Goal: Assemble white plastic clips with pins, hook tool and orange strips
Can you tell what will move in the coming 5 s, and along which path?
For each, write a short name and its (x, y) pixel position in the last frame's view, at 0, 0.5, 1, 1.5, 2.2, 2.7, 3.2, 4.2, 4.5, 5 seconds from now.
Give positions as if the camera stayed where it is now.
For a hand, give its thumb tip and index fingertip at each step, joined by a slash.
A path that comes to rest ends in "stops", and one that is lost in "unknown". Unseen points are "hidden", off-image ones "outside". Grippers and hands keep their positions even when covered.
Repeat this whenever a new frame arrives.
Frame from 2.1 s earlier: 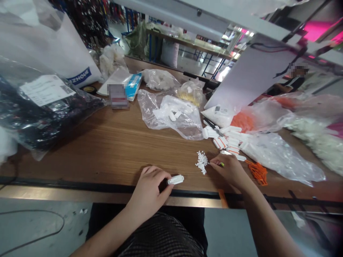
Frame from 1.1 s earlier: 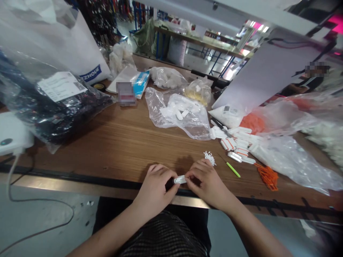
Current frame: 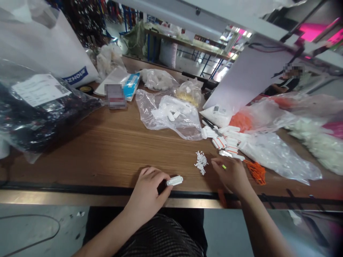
right hand: (212, 162)/(211, 166) (213, 163)/(213, 169) (212, 165)/(214, 171) (180, 179)/(181, 185) (180, 181)/(177, 183) (199, 171)/(195, 171) (208, 166)/(210, 171) (196, 173)/(196, 179) (178, 179)/(181, 186) (178, 179)/(177, 185)

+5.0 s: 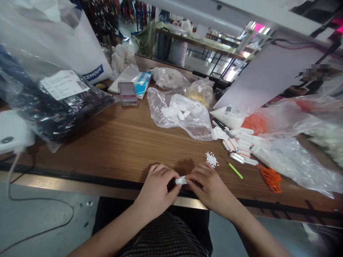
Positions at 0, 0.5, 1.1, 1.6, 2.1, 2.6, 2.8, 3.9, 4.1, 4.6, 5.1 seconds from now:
right hand: (188, 179)/(186, 184) (190, 182)/(186, 184) (212, 153)/(212, 158) (209, 155)/(209, 158) (188, 175)/(191, 181) (188, 176)/(191, 181) (189, 177)/(189, 183) (221, 166)/(221, 173) (223, 165)/(222, 169) (221, 168)/(220, 172) (191, 176)/(192, 181)

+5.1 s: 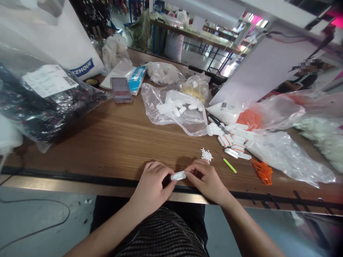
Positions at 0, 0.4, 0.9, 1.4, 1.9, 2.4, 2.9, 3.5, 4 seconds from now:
right hand: (186, 172)/(187, 177) (185, 172)/(186, 178) (186, 177)/(182, 179) (216, 156)/(215, 159) (218, 161)/(219, 167) (217, 164)/(217, 168) (184, 173)/(185, 178) (186, 175)/(183, 178) (206, 151)/(203, 153)

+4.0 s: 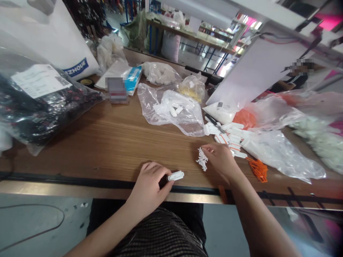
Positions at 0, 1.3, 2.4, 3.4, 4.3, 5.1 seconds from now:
right hand: (203, 151)/(200, 153) (205, 148)/(205, 152) (185, 175)/(180, 176) (210, 150)/(207, 152) (200, 156)/(200, 160) (184, 175)/(181, 177)

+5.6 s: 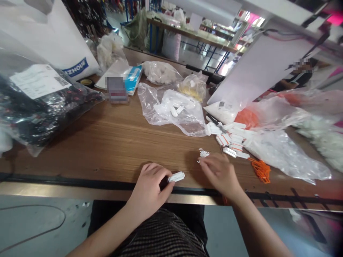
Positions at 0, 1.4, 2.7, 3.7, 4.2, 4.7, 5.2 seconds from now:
right hand: (203, 162)/(199, 162) (213, 151)/(211, 155) (184, 173)/(184, 179) (213, 156)/(210, 159) stops

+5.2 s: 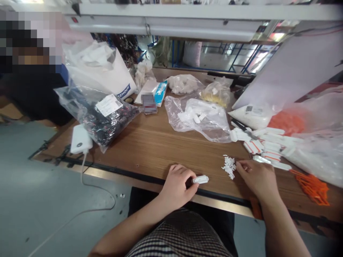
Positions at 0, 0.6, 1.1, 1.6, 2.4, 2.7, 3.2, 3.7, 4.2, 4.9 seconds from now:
right hand: (240, 164)/(238, 169) (241, 164)/(241, 169) (243, 160)/(242, 164) (245, 159)/(244, 162) (247, 159)/(245, 163) (241, 162)/(240, 168) (240, 163)/(239, 168) (232, 164)/(231, 167) (211, 179)/(209, 181) (210, 182)/(205, 181)

